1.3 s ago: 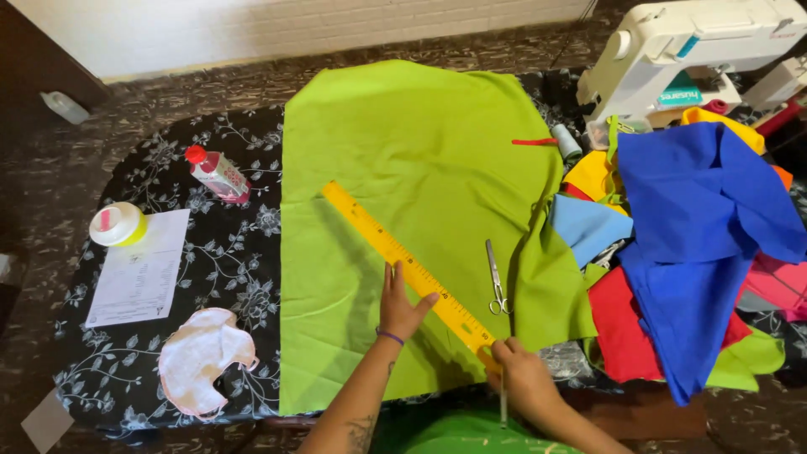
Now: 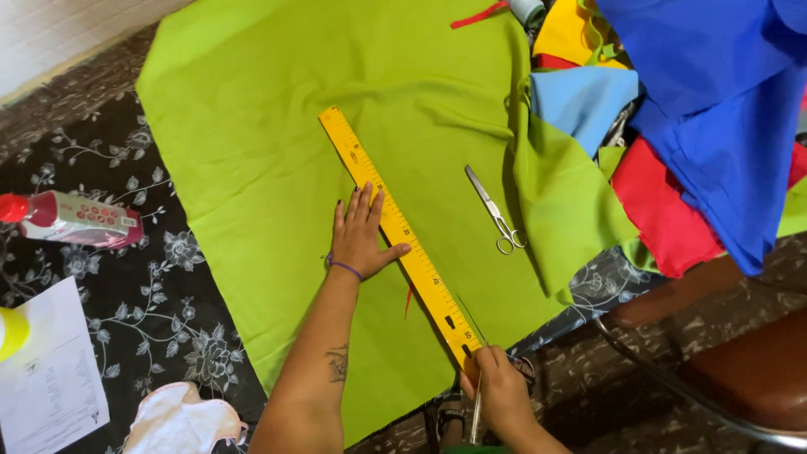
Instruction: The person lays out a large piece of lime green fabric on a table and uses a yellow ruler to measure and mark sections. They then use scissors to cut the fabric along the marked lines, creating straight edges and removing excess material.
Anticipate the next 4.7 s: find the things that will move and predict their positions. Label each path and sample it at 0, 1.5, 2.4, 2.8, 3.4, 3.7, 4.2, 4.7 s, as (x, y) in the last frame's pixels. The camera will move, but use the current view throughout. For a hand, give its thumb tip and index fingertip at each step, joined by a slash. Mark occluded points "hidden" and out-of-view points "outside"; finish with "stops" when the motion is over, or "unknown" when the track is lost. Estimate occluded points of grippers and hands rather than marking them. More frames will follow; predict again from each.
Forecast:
yellow ruler: (429, 284) (437, 294) (434, 288) (431, 280) (424, 268) (426, 270) (431, 279) (434, 286)
marking pen: (477, 406) (491, 394) (480, 290) (413, 181) (362, 145) (366, 151) (397, 208) (436, 271)
right hand: (464, 376)/(476, 364) (474, 386)/(491, 354) (471, 283)/(468, 274) (408, 181)/(398, 169) (369, 154)/(357, 138) (369, 158)/(359, 143) (397, 213)/(390, 198) (443, 289)/(432, 271)

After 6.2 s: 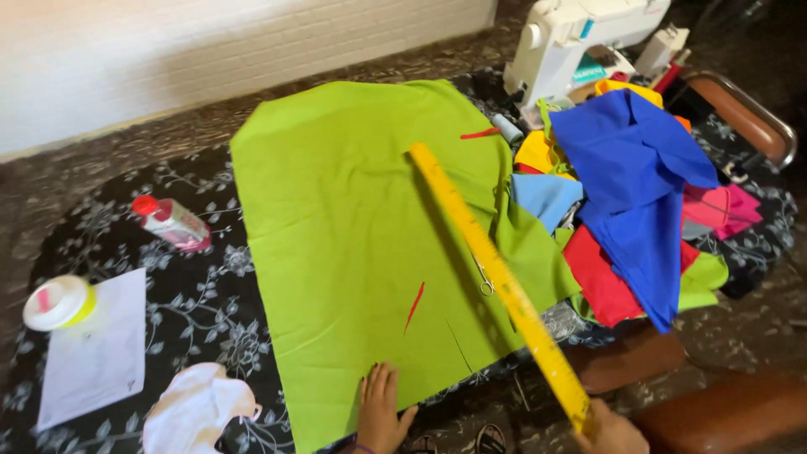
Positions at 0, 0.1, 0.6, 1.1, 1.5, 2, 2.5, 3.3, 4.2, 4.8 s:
yellow ruler: (511, 293) (534, 271) (566, 229) (567, 224) (567, 224) (567, 224) (567, 224) (567, 224) (548, 212) (590, 196)
large lime green fabric: (378, 246) (378, 246) (378, 246) (378, 246) (393, 243) (391, 265) (388, 255) (384, 257) (390, 239) (390, 239)
metal scissors: (482, 271) (482, 271) (482, 271) (482, 271) (482, 271) (482, 271) (479, 291) (523, 334) (563, 248) (563, 248)
marking pen: hidden hidden hidden (539, 329) (502, 353) hidden hidden hidden hidden hidden
thin red fabric scrap: (415, 305) (415, 305) (415, 305) (415, 305) (415, 305) (415, 305) (428, 333) hidden hidden hidden
left hand: (418, 402)/(396, 367) (420, 420)/(410, 384) (403, 403)/(412, 380) (334, 428)/(298, 427) (310, 442)/(298, 443) outside (471, 393)/(455, 348) (465, 378)/(456, 333) (456, 377)/(468, 346) (442, 354)/(441, 324)
right hand: (574, 431)/(589, 406) (588, 403)/(612, 385) (613, 315)/(633, 302) (536, 339)/(532, 317) (469, 378)/(459, 374) (476, 410)/(484, 410) (493, 317)/(507, 304) (547, 352)/(561, 349) (573, 246)/(593, 239) (621, 253)/(631, 246)

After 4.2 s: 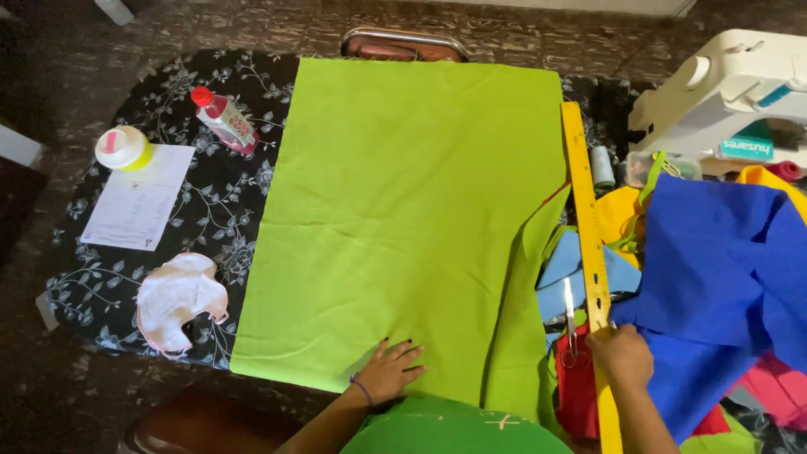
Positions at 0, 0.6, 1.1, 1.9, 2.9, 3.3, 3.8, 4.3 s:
yellow ruler: (594, 277) (648, 289) (499, 260) (469, 230) (480, 231) (486, 232) stops
marking pen: hidden hidden hidden hidden (480, 188) (450, 204) (446, 207) (449, 201)
left hand: (400, 387)/(427, 366) (398, 360)/(413, 333) (360, 268)/(332, 235) (339, 243)/(318, 213) stops
right hand: (588, 336)/(617, 339) (631, 377)/(651, 375) (542, 297)/(544, 281) (488, 216)/(499, 217) (476, 183)/(461, 197) (446, 203)/(440, 203) (437, 206)/(429, 207) (440, 193)/(436, 193)

